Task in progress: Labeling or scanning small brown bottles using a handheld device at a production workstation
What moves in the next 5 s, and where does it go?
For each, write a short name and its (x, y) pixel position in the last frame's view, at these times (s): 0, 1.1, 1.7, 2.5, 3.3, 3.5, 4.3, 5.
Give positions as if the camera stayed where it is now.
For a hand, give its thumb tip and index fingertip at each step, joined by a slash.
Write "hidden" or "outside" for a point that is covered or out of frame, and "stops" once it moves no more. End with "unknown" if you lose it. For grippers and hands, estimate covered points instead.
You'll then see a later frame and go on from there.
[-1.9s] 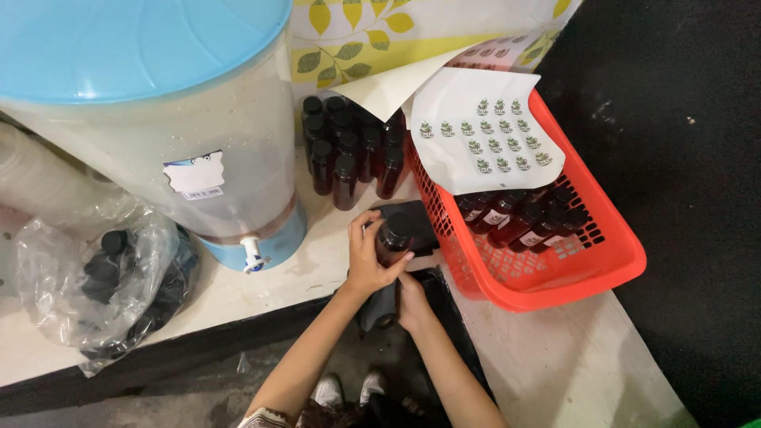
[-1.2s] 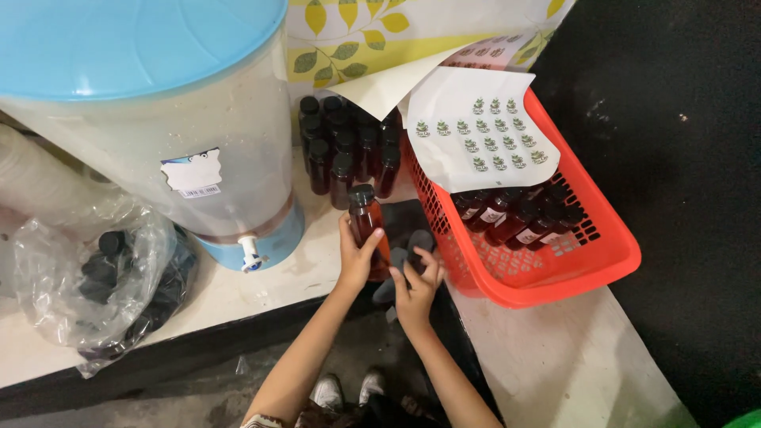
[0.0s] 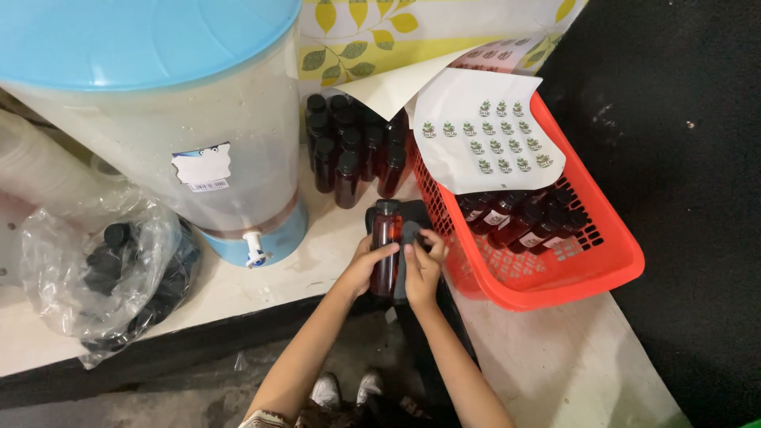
brown bottle with black cap: (384, 248) (403, 243) (412, 244) (402, 233) (376, 229) (377, 238) (388, 258) (387, 262)
gray cloth with yellow trim: (407, 262) (396, 293) (394, 304) (387, 304) (398, 269) (392, 269) (409, 251) (409, 254)
left hand: (402, 243)/(397, 232) (423, 260)/(413, 220) (428, 263)/(409, 225) (421, 248)/(397, 213) (370, 219)/(372, 216) (375, 219)/(380, 210) (394, 243)/(399, 235) (386, 249)/(393, 241)
right hand: (408, 246)/(406, 235) (417, 255)/(420, 240) (418, 260)/(412, 255) (405, 257)/(391, 263) (392, 273)/(395, 261) (380, 272)/(376, 254) (401, 247)/(405, 234) (408, 248)/(408, 239)

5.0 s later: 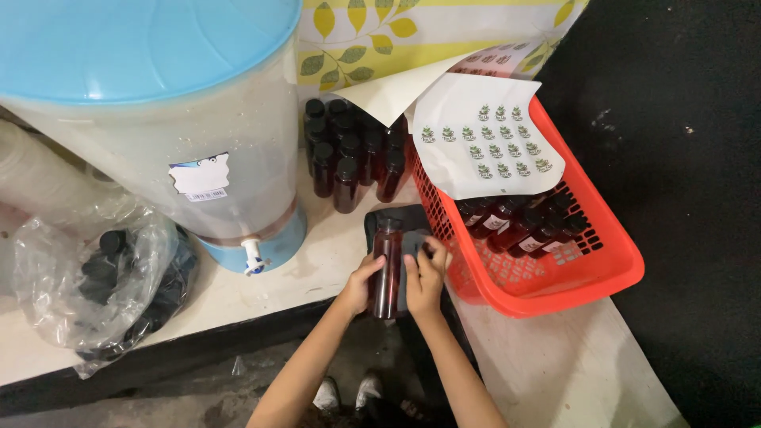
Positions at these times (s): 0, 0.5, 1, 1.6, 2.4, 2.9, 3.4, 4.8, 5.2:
brown bottle with black cap: (386, 269) (395, 256) (392, 258) (391, 249) (388, 267) (390, 267) (392, 250) (388, 242) (389, 242)
gray cloth with yellow trim: (409, 262) (391, 316) (377, 327) (396, 279) (405, 265) (403, 289) (419, 252) (402, 258) (397, 266)
left hand: (386, 257)/(392, 247) (410, 274)/(398, 235) (407, 276)/(387, 235) (377, 244)/(387, 237) (405, 247)/(401, 232) (414, 269)/(402, 239) (411, 264)/(399, 230) (393, 261)/(389, 228) (399, 253)/(388, 219)
right hand: (408, 256)/(409, 246) (402, 266)/(390, 274) (387, 281)/(379, 286) (378, 289)/(383, 268) (414, 243)/(414, 227) (413, 277)/(416, 263) (413, 256)/(413, 238) (410, 232)/(414, 226) (410, 247)/(415, 238)

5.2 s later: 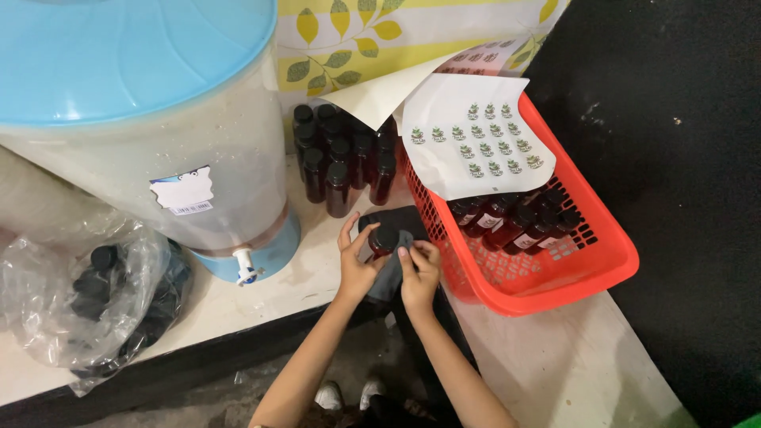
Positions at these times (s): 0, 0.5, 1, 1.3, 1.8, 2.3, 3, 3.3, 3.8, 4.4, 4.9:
gray cloth with yellow trim: (390, 270) (385, 258) (390, 251) (383, 252) (389, 257) (383, 260) (391, 257) (386, 265) (388, 273) (384, 274) (394, 294)
left hand: (392, 257)/(378, 224) (380, 256)/(376, 223) (379, 254)/(373, 221) (379, 255)/(369, 225) (380, 257)/(371, 227) (376, 258)/(371, 229) (384, 259)/(372, 229) (378, 265)/(375, 237) (387, 268)/(375, 237) (380, 268)/(374, 237) (396, 259)/(379, 226)
right hand: (402, 251)/(407, 241) (382, 239)/(389, 230) (391, 225)/(398, 221) (381, 245)/(382, 229) (393, 230)/(398, 224) (374, 251)/(376, 238) (396, 238)/(399, 229) (379, 245)/(384, 236) (397, 246)/(400, 242) (379, 254)/(382, 243) (407, 255)/(405, 252)

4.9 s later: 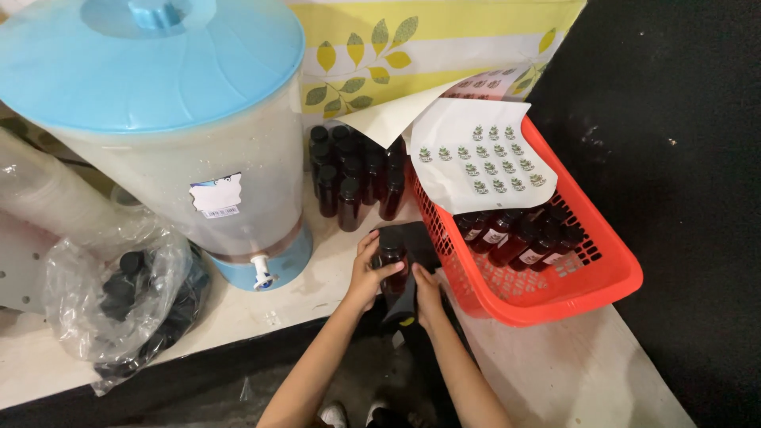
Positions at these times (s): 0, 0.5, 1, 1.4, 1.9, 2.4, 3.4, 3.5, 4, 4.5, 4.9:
brown bottle with black cap: (391, 266) (384, 242) (387, 244) (390, 244) (386, 230) (410, 240) (402, 237) (402, 238) (405, 236) (407, 239) (399, 240)
gray cloth with yellow trim: (402, 302) (390, 304) (397, 252) (406, 261) (393, 292) (393, 309) (384, 315) (385, 316) (386, 316) (399, 308) (406, 287)
left hand: (403, 264)/(388, 233) (374, 213)/(369, 211) (383, 215)/(393, 230) (380, 211)/(387, 215) (377, 216)/(378, 205) (425, 259)/(401, 224) (419, 248)/(392, 225) (420, 249)/(393, 226) (419, 254)/(397, 220) (424, 253)/(400, 222) (415, 255)/(394, 227)
right hand: (415, 264)/(413, 262) (411, 255)/(411, 261) (393, 230)/(393, 214) (412, 223)/(406, 224) (405, 236)/(394, 248) (404, 247)/(393, 257) (465, 296)/(453, 304) (425, 274)/(414, 282) (407, 264)/(397, 273) (421, 263)/(412, 272) (423, 247)/(416, 258)

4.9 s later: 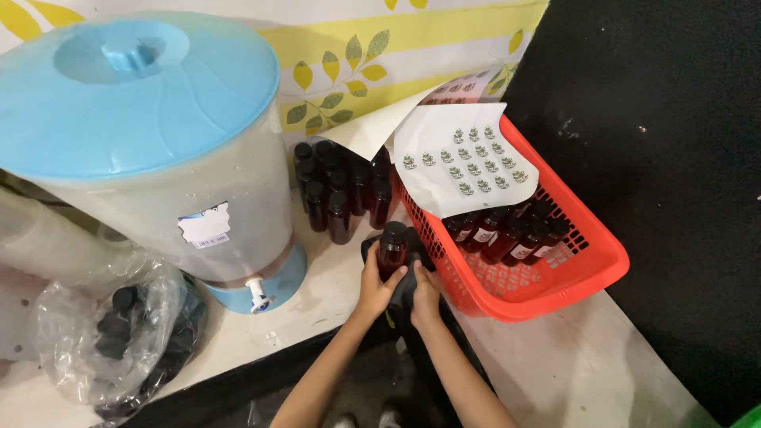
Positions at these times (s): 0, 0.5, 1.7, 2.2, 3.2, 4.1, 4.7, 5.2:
brown bottle with black cap: (391, 251) (388, 247) (395, 245) (399, 247) (395, 253) (394, 248) (409, 257) (390, 253)
gray cloth with yellow trim: (402, 296) (391, 278) (398, 322) (391, 323) (404, 276) (398, 319) (398, 330) (393, 325)
left hand: (408, 265)/(385, 239) (383, 247)/(387, 236) (412, 257)/(391, 235) (420, 260)/(388, 236) (399, 240)/(392, 229) (415, 262)/(392, 238) (428, 269)/(402, 242) (410, 256)/(380, 236)
right hand: (415, 255)/(410, 266) (387, 261)/(394, 246) (402, 265)/(390, 267) (399, 264)/(389, 270) (402, 259)/(410, 246) (417, 276)/(402, 280) (406, 277)/(395, 283) (414, 280)/(403, 285)

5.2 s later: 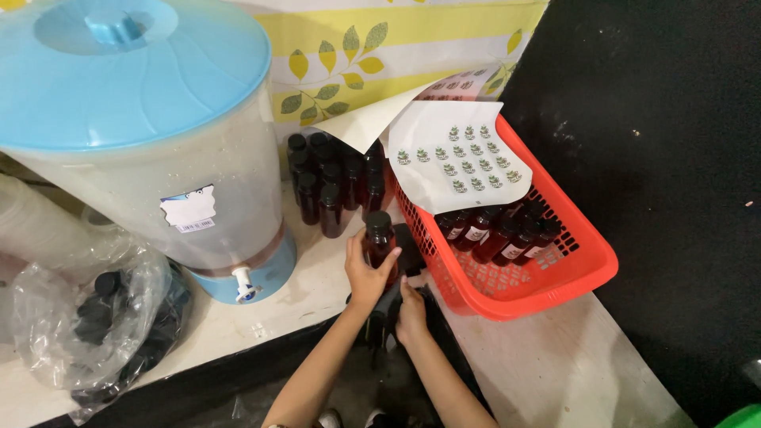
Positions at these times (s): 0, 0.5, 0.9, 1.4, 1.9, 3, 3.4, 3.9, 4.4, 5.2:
brown bottle with black cap: (379, 245) (378, 251) (383, 256) (392, 259) (379, 252) (378, 274) (381, 276) (381, 267) (383, 277) (398, 257)
gray cloth with yellow trim: (380, 319) (396, 285) (392, 311) (381, 330) (402, 268) (398, 280) (401, 275) (392, 284) (403, 270) (388, 323)
left hand: (399, 248)/(370, 228) (380, 242)/(372, 229) (382, 257)/(380, 237) (412, 273)/(386, 242) (374, 231)/(383, 234) (364, 244)/(383, 258) (367, 242)/(386, 260) (370, 238)/(386, 253) (389, 253)/(392, 249) (419, 274)/(397, 239)
right hand: (403, 274)/(392, 279) (402, 267)/(400, 258) (400, 264)/(387, 278) (402, 278)/(390, 289) (391, 282)/(395, 276) (384, 286)/(388, 272) (393, 269)/(415, 242) (383, 290)/(378, 280) (404, 260)/(402, 263) (408, 270)/(398, 276)

